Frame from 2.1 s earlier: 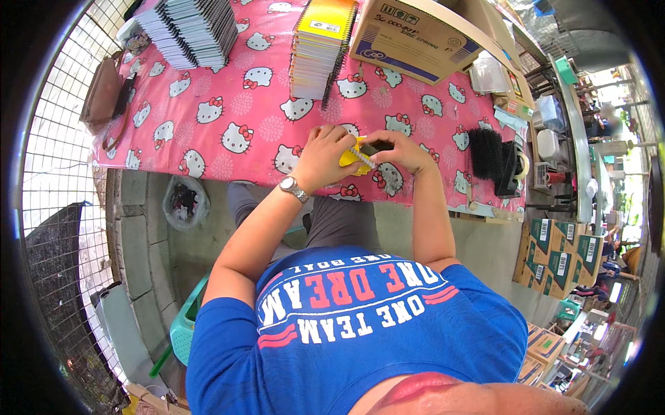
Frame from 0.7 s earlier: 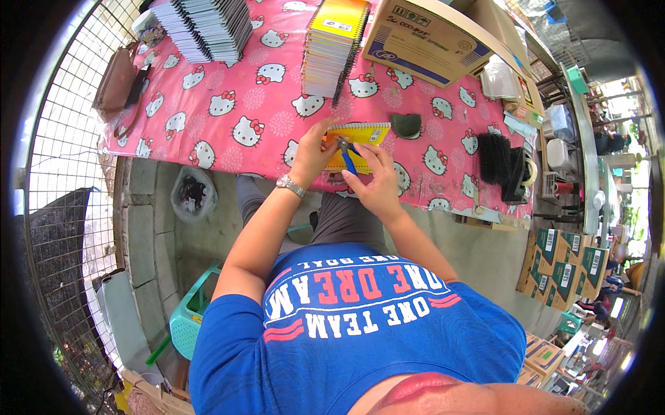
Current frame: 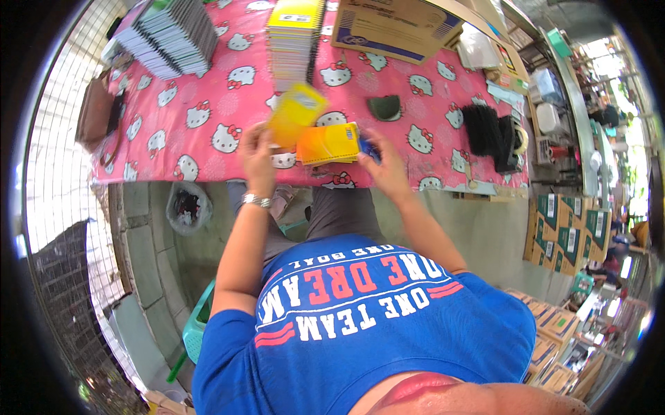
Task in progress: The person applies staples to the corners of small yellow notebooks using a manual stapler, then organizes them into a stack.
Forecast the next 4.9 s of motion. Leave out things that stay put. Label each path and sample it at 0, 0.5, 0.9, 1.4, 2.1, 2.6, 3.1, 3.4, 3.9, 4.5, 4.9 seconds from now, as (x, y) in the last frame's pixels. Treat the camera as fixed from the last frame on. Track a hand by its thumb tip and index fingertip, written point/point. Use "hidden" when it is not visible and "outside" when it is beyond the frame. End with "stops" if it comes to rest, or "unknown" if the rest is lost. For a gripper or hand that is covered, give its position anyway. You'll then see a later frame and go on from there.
blue-handled pliers: (369, 148) (386, 159) stops
dark green rubber pad: (383, 107) (383, 107) (383, 107) (383, 107) (383, 107) (383, 107) (377, 105) (365, 145) (362, 135) (347, 126) (376, 118)
small yellow notebook: (295, 114) (237, 150) stops
black spiral coil: hidden hidden (404, 135) (366, 137) (365, 140) (360, 140) hidden hidden hidden hidden hidden
left hand: (268, 136)/(267, 131) (333, 162)/(331, 149) (330, 156)/(336, 146) (343, 140)/(338, 134) (345, 142)/(340, 136) (348, 147)/(353, 135) (347, 150)/(350, 140) (340, 156)/(335, 139) (343, 154)/(338, 136) (326, 141)/(324, 124) (326, 134)/(323, 122)
right hand: (357, 158)/(364, 136) (455, 129)/(461, 126) (405, 138)/(403, 121) (367, 142)/(363, 132) (362, 145)/(358, 135) (362, 145)/(359, 125) (375, 109)/(386, 96) (382, 147)/(360, 132) (376, 141)/(356, 130) (355, 135)/(343, 126) (372, 131)/(385, 104)

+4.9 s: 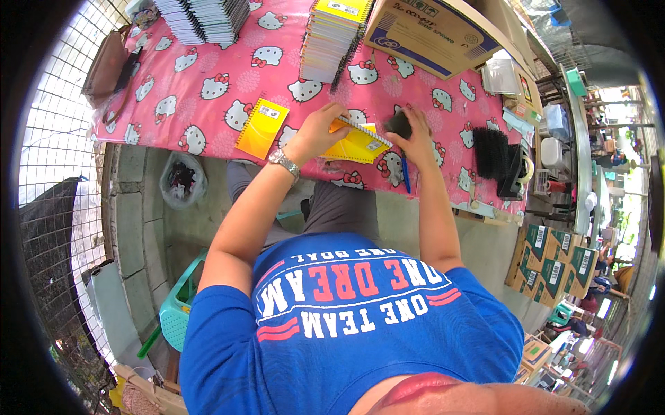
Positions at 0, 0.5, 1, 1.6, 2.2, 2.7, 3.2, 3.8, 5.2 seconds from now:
blue-handled pliers: (405, 171) (354, 148) (349, 145) (426, 171) stops
small yellow notebook: (356, 141) (358, 128) (359, 126) (268, 121) (269, 130) stops
black spiral coil: hidden hidden hidden hidden hidden hidden (469, 141) (386, 143) (379, 142)
left hand: (347, 130)/(346, 117) (338, 126)/(336, 115) (336, 129)/(335, 120) (295, 112)/(297, 101) (348, 153)/(357, 146) (360, 144)/(361, 135) (358, 145)/(358, 136) (363, 146)/(360, 137) (364, 147)/(369, 138)
right hand: (389, 137)/(406, 113) (353, 163)/(365, 139) (347, 155)/(353, 134) (445, 146)/(453, 141) (477, 141)/(480, 140) (480, 141)/(492, 137) (466, 151)/(474, 150) (382, 148)/(380, 137) (381, 151)/(380, 136)

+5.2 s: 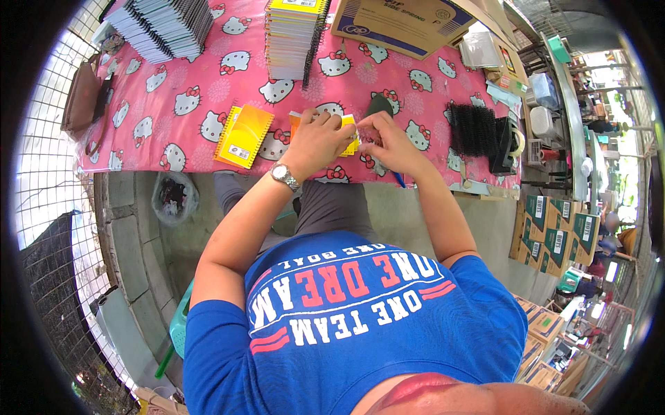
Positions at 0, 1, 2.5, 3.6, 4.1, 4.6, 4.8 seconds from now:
blue-handled pliers: (399, 177) (399, 177) (378, 160) (320, 154) (378, 161) stops
dark green rubber pad: (379, 105) (362, 128) (374, 105) stops
small yellow notebook: (328, 131) (330, 131) (332, 128) (336, 121) (243, 134) stops
black spiral coil: hidden hidden hidden hidden hidden (445, 114) (363, 132)
left hand: (344, 140)/(349, 130) (339, 148)/(337, 128) (319, 122)/(313, 109) (309, 129)/(311, 116) (240, 143)/(233, 134) (326, 157)/(332, 147) (329, 137)/(331, 126)
right hand: (362, 142)/(360, 127) (380, 140)/(356, 124) (372, 166)/(385, 146) (328, 150)/(324, 144) (436, 126)/(446, 125) (442, 123)/(443, 113) (367, 138)/(362, 127)

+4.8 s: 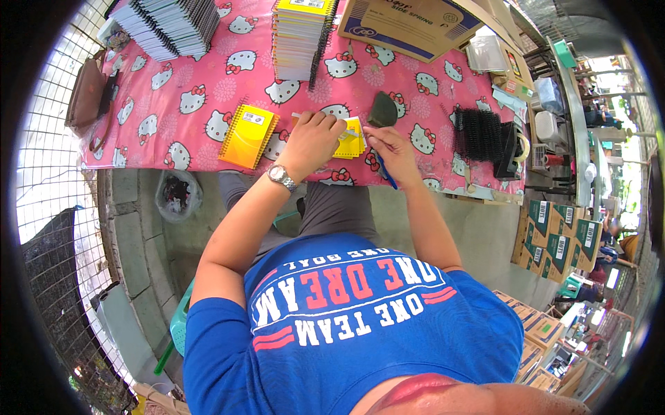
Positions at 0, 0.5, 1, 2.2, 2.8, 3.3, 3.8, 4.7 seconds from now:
blue-handled pliers: (386, 170) (386, 170) (386, 170) (386, 170) (386, 170) (331, 151) (322, 157) (402, 157)
dark green rubber pad: (382, 109) (382, 109) (382, 109) (356, 125) (388, 113) (380, 108) stops
small yellow notebook: (332, 132) (332, 132) (333, 133) (334, 139) (339, 135) (341, 128) (342, 124) (253, 127)
left hand: (335, 138)/(338, 128) (343, 139)/(342, 130) (350, 144)/(352, 136) (327, 137)/(328, 118) (326, 127)/(323, 115) (323, 125)/(323, 114) (315, 127)/(316, 117) (338, 164)/(346, 153)
right hand: (373, 141)/(369, 129) (368, 145)/(362, 134) (373, 133)/(371, 115) (364, 138)/(350, 120) (379, 129)/(391, 103) (338, 167)/(346, 141) (331, 151)/(325, 142) (448, 114)/(447, 105)

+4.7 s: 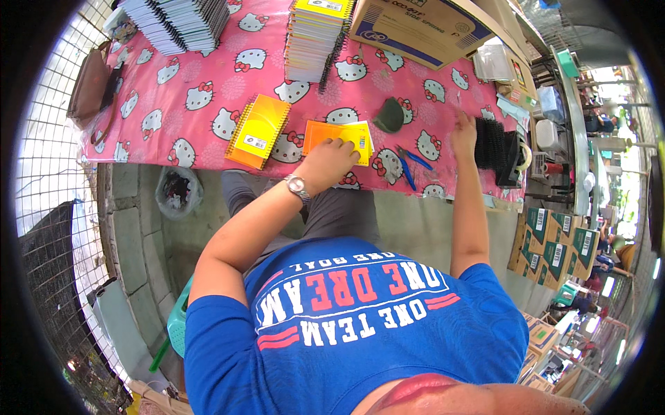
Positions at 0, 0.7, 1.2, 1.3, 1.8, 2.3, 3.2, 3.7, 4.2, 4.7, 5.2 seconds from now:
blue-handled pliers: (408, 162) (408, 162) (408, 162) (408, 162) (408, 162) (408, 162) (408, 162) (372, 175) (333, 169) (392, 170) (392, 170)
dark green rubber pad: (389, 115) (389, 115) (389, 115) (389, 115) (377, 138) (382, 143) (369, 117) (389, 111) stops
small yellow notebook: (338, 139) (342, 136) (340, 137) (340, 136) (344, 137) (345, 139) (339, 140) (347, 137) (348, 132) (254, 129) (256, 128)
black spiral coil: (459, 104) (383, 150) (380, 150) (376, 146) hidden hidden hidden hidden hidden hidden hidden
left hand: (343, 167)/(352, 156) (356, 145)/(353, 137) (361, 149)/(365, 139) (361, 150)/(364, 140) (346, 152)/(344, 132) (350, 152)/(348, 131) (334, 134)/(331, 120) (331, 131)/(328, 123) (323, 134)/(327, 123) (234, 144)/(223, 136) (335, 163)/(342, 156)
right hand: (452, 121)/(452, 112) (378, 149)/(376, 138) (380, 148)/(378, 132) (377, 147)/(376, 129) (382, 158)/(367, 141) (389, 152)/(373, 134) (374, 131)/(365, 116) (365, 181)/(377, 161) (334, 154)/(336, 139) (423, 140)/(431, 132) (462, 128)/(464, 119)

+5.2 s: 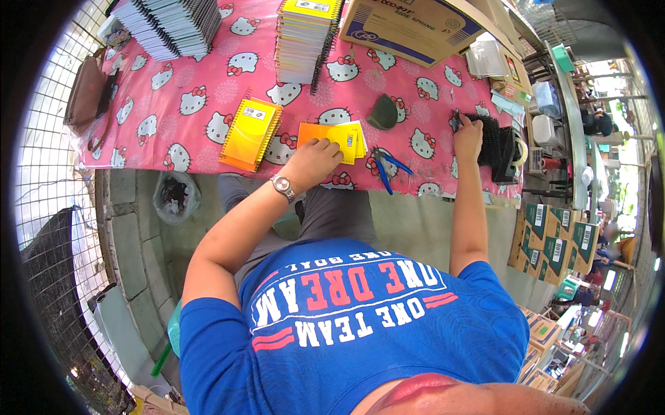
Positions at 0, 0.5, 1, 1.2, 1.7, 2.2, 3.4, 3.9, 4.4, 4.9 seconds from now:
dark green rubber pad: (382, 111) (382, 111) (382, 111) (382, 111) (372, 143) (369, 141) (365, 142) (349, 136) (355, 136) (388, 118)
small yellow notebook: (328, 141) (336, 135) (335, 135) (335, 134) (339, 138) (339, 141) (330, 144) (333, 143) (334, 144) (342, 134)
black spiral coil: (456, 121) (375, 140) (373, 140) (372, 141) hidden hidden hidden hidden hidden hidden
left hand: (330, 164)/(337, 157) (344, 141)/(343, 130) (355, 143)/(359, 133) (355, 143)/(358, 134) (346, 157)/(343, 131) (344, 149)/(341, 130) (322, 146)/(323, 129) (326, 142)/(327, 127) (327, 140)/(328, 125) (323, 122)/(322, 114)
right hand: (458, 127)/(459, 118) (371, 141)/(367, 131) (372, 146)/(371, 127) (371, 144)/(371, 127) (387, 148)/(366, 136) (380, 140)/(372, 136) (359, 137)/(348, 130) (352, 133)/(343, 128) (348, 131)/(342, 126) (386, 151)/(408, 130)

